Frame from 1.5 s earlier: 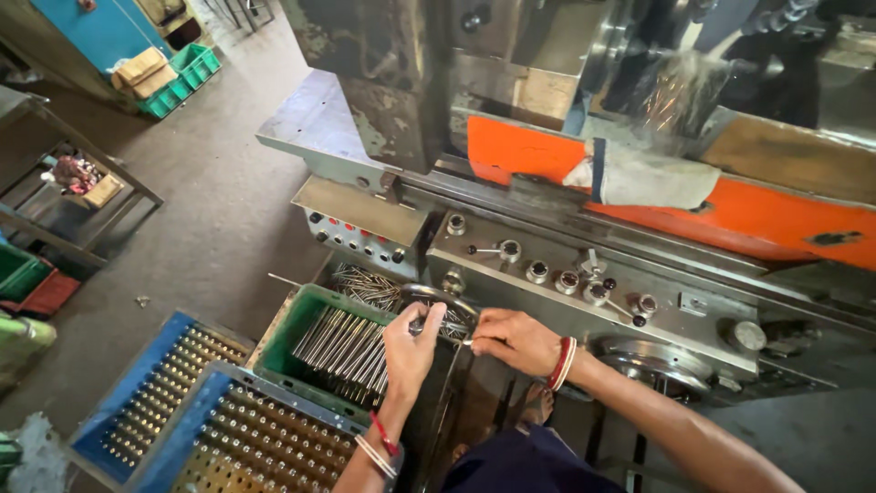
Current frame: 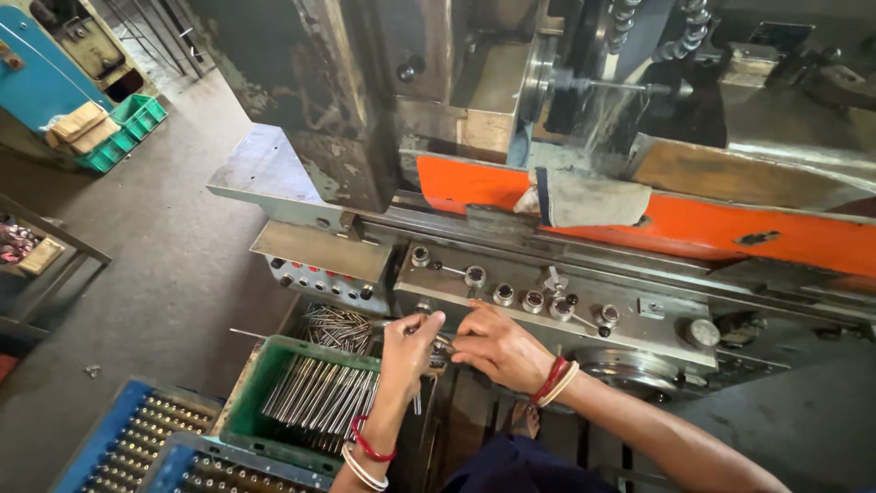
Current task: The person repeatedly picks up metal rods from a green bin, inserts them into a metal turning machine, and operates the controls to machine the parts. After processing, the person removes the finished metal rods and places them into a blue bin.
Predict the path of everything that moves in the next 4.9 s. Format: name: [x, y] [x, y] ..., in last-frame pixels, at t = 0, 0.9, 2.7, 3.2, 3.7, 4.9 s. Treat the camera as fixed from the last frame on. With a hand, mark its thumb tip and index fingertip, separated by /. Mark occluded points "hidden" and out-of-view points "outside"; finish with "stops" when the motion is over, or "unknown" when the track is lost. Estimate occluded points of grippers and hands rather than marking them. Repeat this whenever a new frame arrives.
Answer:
steel rod: [438, 340] [512, 238] [600, 124] [585, 115] [607, 103] [614, 66]
steel rod: [616, 85] [616, 85] [607, 133] [602, 120] [588, 120] [598, 121]
long tailstock lever with black grip: hidden outside outside outside outside [847, 68]
left hand: [438, 314]/[432, 338] [502, 180]/[507, 194] [581, 109]/[587, 105] [581, 100]/[583, 102] [579, 100]/[583, 100] [607, 87]/[607, 75]
right hand: [457, 362]/[456, 350] [618, 225]/[643, 246] outside unknown

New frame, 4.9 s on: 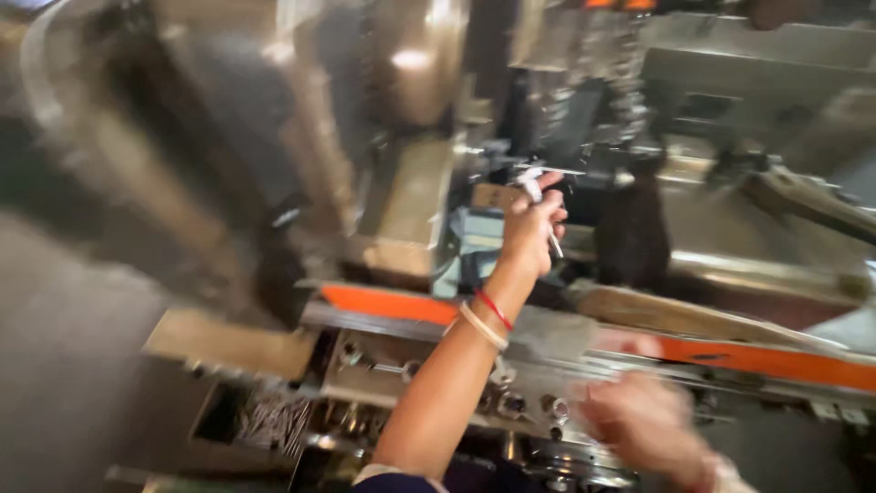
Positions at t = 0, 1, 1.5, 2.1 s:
steel rod: [545, 222] outside outside outside
left hand: [552, 195]/[550, 179] [191, 474]/outside outside outside
right hand: [579, 408]/[573, 386] [250, 460]/[263, 482] outside outside

